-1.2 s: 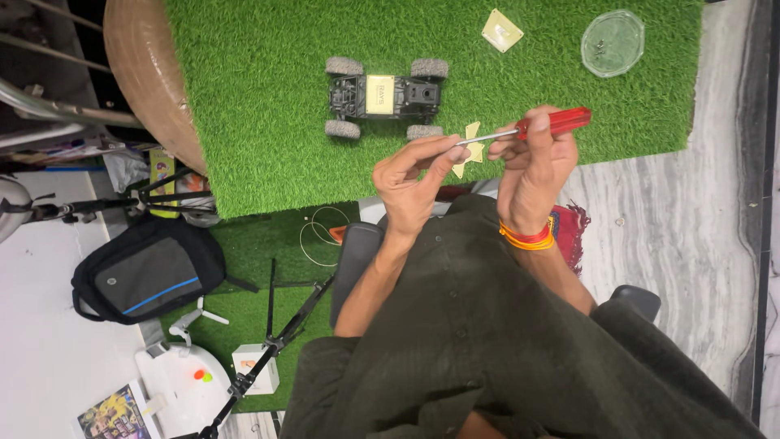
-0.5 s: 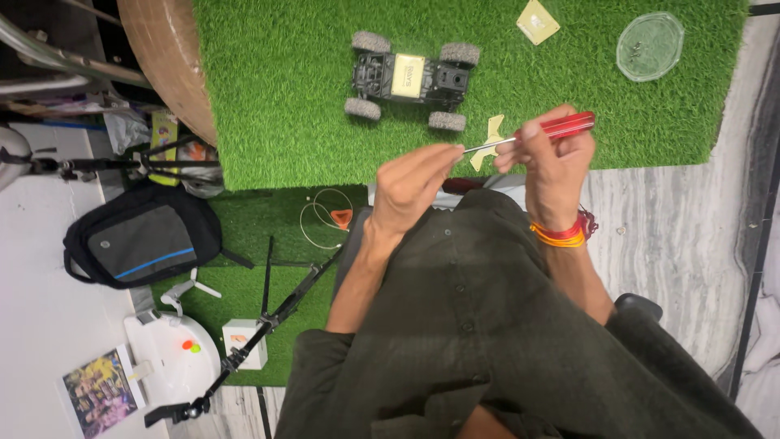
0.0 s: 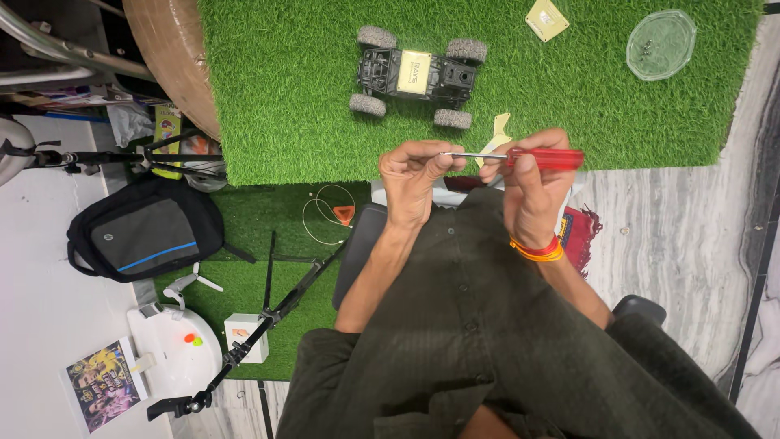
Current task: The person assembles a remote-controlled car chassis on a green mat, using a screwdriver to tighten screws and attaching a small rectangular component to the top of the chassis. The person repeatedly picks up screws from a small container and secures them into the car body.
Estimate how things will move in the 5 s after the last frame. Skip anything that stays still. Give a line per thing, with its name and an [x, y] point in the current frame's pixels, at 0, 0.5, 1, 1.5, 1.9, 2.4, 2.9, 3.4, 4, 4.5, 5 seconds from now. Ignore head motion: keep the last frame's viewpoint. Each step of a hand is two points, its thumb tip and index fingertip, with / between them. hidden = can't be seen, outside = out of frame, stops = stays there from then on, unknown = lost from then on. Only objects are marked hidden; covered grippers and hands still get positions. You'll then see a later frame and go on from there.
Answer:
red-handled screwdriver: [526, 159] [533, 164] [542, 174] [543, 175] [540, 165] [520, 176] [523, 177] [530, 163] [521, 142] [527, 48] [455, 8]
left hand: [448, 158]/[445, 149] [451, 168]/[449, 160] [449, 173]/[448, 163] [450, 171]/[451, 162] [442, 171]/[449, 156] [436, 164]/[441, 153] [439, 167]/[442, 155] [438, 165]/[444, 155] [446, 165]/[449, 152] [431, 79]/[416, 35] [440, 72]/[417, 31]
right hand: [526, 157]/[528, 144] [536, 166]/[536, 149] [535, 172]/[544, 156] [527, 170]/[542, 158] [521, 164]/[538, 151] [504, 180]/[516, 165] [509, 183]/[514, 176] [514, 170]/[512, 156] [525, 138]/[503, 139] [503, 50]/[522, 27] [432, 12]/outside

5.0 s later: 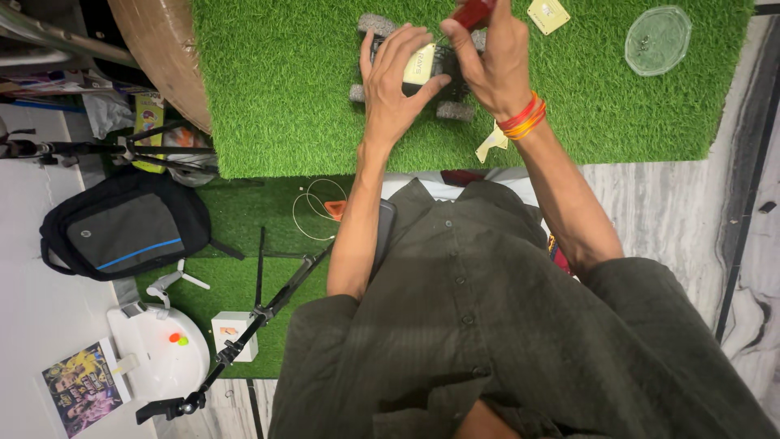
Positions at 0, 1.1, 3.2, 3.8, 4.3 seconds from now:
red-handled screwdriver: [469, 16] [461, 17] hidden [442, 23] [445, 2]
left hand: [448, 79]/[426, 37] [448, 79]/[428, 37] [438, 17]/outside [448, 32]/[435, 2] [444, 15]/outside

